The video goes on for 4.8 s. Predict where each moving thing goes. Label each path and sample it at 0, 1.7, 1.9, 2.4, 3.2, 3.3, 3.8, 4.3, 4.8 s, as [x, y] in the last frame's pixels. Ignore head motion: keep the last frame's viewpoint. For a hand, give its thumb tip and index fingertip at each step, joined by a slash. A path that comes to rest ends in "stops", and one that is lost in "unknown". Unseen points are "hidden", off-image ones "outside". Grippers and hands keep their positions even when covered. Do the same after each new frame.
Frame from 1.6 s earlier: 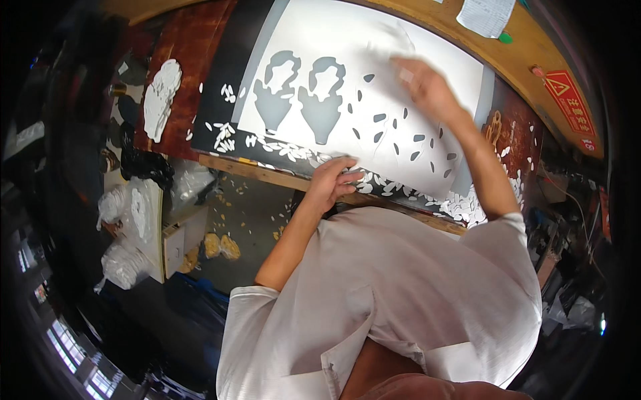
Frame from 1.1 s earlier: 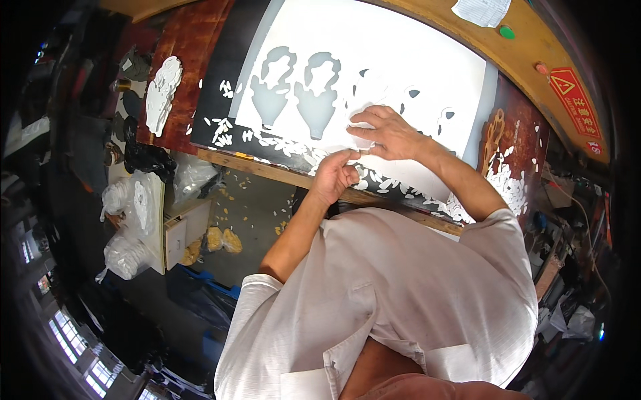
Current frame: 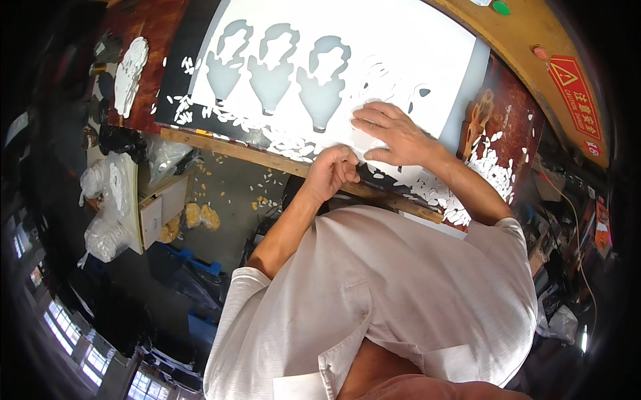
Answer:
bunch of white cutouts: [376, 98] [484, 33] [464, 56] [405, 114] [383, 7] [311, 14] [193, 44] [184, 43] [169, 22]
large white die-cut sheet: [335, 65] [337, 69] [336, 71] [343, 64] [173, 41] stops
left hand: [344, 149]/[351, 160] [346, 147]/[353, 148] [364, 155]/[371, 152] [374, 154]/[386, 154] [302, 98]/[321, 84] [231, 78]/[269, 61] [158, 67]/[176, 53] [142, 78]/[141, 70] [173, 75]/[189, 73]
right hand: [370, 153]/[356, 124] [520, 22]/[509, 15] [470, 63]/[464, 53] [403, 139]/[401, 122] outside outside outside/[214, 8] [234, 4]/[220, 10] outside

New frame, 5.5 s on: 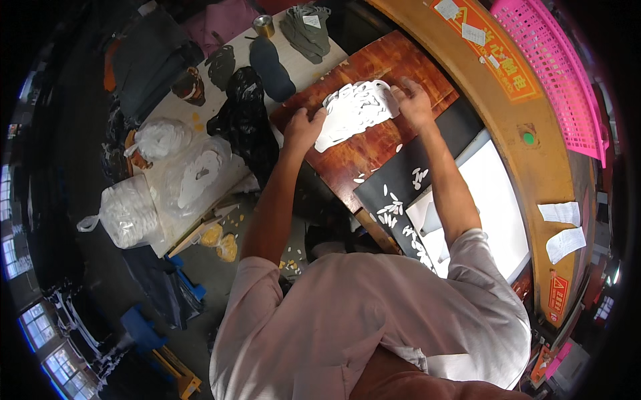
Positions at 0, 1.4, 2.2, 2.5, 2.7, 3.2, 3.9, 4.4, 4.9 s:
large stack of white cutouts: [355, 113] [366, 127] [380, 137] [372, 142] [373, 141] [372, 139] [400, 94] [401, 111] [372, 137]
left hand: [325, 114]/[310, 116] [363, 131]/[360, 125] [370, 149]/[365, 127] [342, 110]/[341, 115] [360, 103]/[358, 101] [369, 116]/[367, 116] [390, 130]/[372, 87] [394, 140]/[375, 94] [380, 106]/[380, 118]
right hand: [389, 88]/[396, 81] [398, 97]/[392, 99] [386, 129]/[388, 127] [383, 129]/[389, 126] [387, 129]/[390, 127] [382, 113]/[382, 115] [400, 120]/[413, 101] [401, 122]/[404, 101] [404, 102]/[379, 112]

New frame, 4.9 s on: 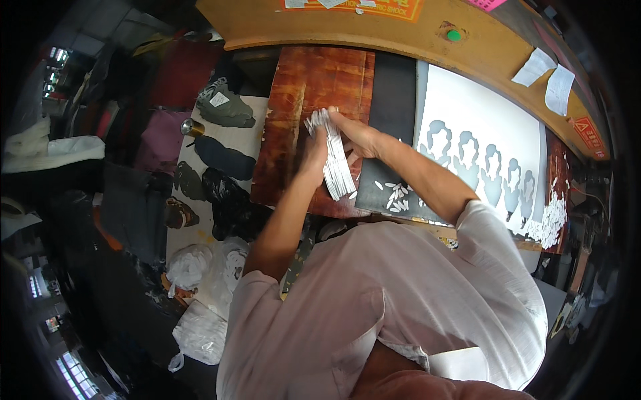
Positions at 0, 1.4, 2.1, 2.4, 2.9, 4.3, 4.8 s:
left hand: [319, 125]/[330, 131] [333, 147]/[318, 143] [334, 148]/[328, 136] [347, 153]/[331, 138] [351, 163]/[340, 143] [349, 161]/[338, 143] [339, 161]/[327, 148]
right hand: [332, 108]/[324, 129] [334, 134]/[333, 132] [353, 134]/[342, 131] [352, 143]/[344, 132] [345, 151]/[340, 141] [346, 149]/[341, 143] [374, 130]/[369, 133]

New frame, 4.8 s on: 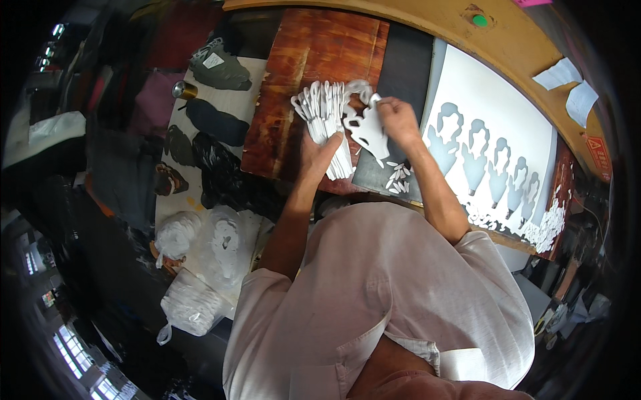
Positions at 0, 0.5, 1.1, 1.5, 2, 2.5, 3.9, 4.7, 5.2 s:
small bundle of white cutouts: [368, 124] [384, 44] [376, 72] stops
left hand: [339, 133]/[327, 117] [342, 132]/[328, 118] [353, 143]/[335, 116] stops
right hand: [380, 104]/[375, 106] [371, 73]/[372, 63] [346, 127]/[340, 120] [351, 120]/[345, 108] [347, 129]/[347, 123] [352, 126]/[347, 117] [347, 128]/[346, 121] [347, 134]/[349, 124] [348, 132]/[348, 115]

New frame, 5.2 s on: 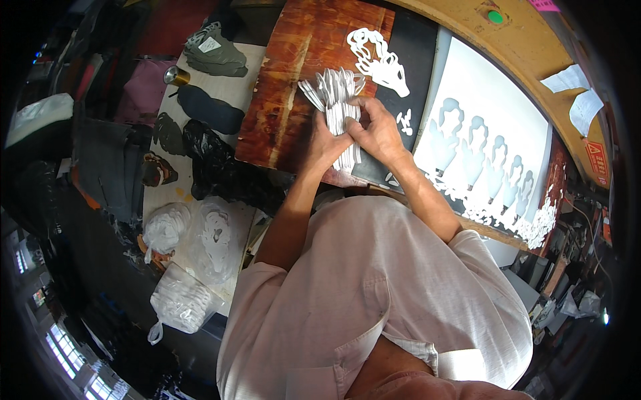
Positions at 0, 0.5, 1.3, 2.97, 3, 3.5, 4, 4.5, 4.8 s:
large stack of white cutouts: [338, 114] [338, 113] [337, 113] [338, 113] [338, 113] [356, 114] [442, 158] [451, 174] [410, 147]
thin white cutout piece: hidden hidden hidden hidden hidden [304, 122] [353, 44] hidden hidden
left hand: [357, 129]/[335, 105] [358, 128]/[341, 103] [358, 129]/[337, 103] [353, 132]/[331, 106] [349, 131]/[330, 106] [298, 109]/[303, 96] [366, 33]/[363, 25] [355, 71]/[346, 68] [341, 134]/[350, 129]
right hand: [351, 121]/[351, 105] [350, 122]/[343, 108] [344, 119]/[346, 105] [345, 120]/[352, 92] [347, 119]/[356, 89] [361, 118]/[375, 85] [450, 172]/[471, 136] [452, 186]/[469, 151] [413, 154]/[424, 104]

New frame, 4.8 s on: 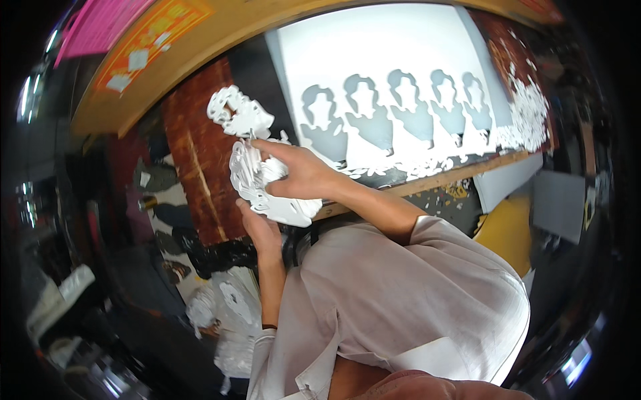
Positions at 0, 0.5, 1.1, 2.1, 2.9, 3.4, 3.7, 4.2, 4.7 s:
large stack of white cutouts: [268, 183] [235, 192] [235, 217] [229, 267] [231, 298] [231, 293] [226, 298] [226, 298] hidden
left hand: [236, 199]/[250, 183] [237, 207]/[247, 193] [242, 213]/[246, 201] [236, 274]/[234, 257] [243, 303]/[233, 302] [258, 297]/[230, 300] [244, 296]/[222, 298] [263, 136]/[228, 138] [254, 138]/[226, 119]
right hand: [274, 187]/[254, 141] [249, 199]/[227, 163] [253, 207]/[250, 200] [221, 250]/[220, 243] [237, 284]/[246, 280] [246, 277]/[248, 275] [273, 271]/[275, 268] [347, 204]/[344, 203] [366, 179]/[362, 178]

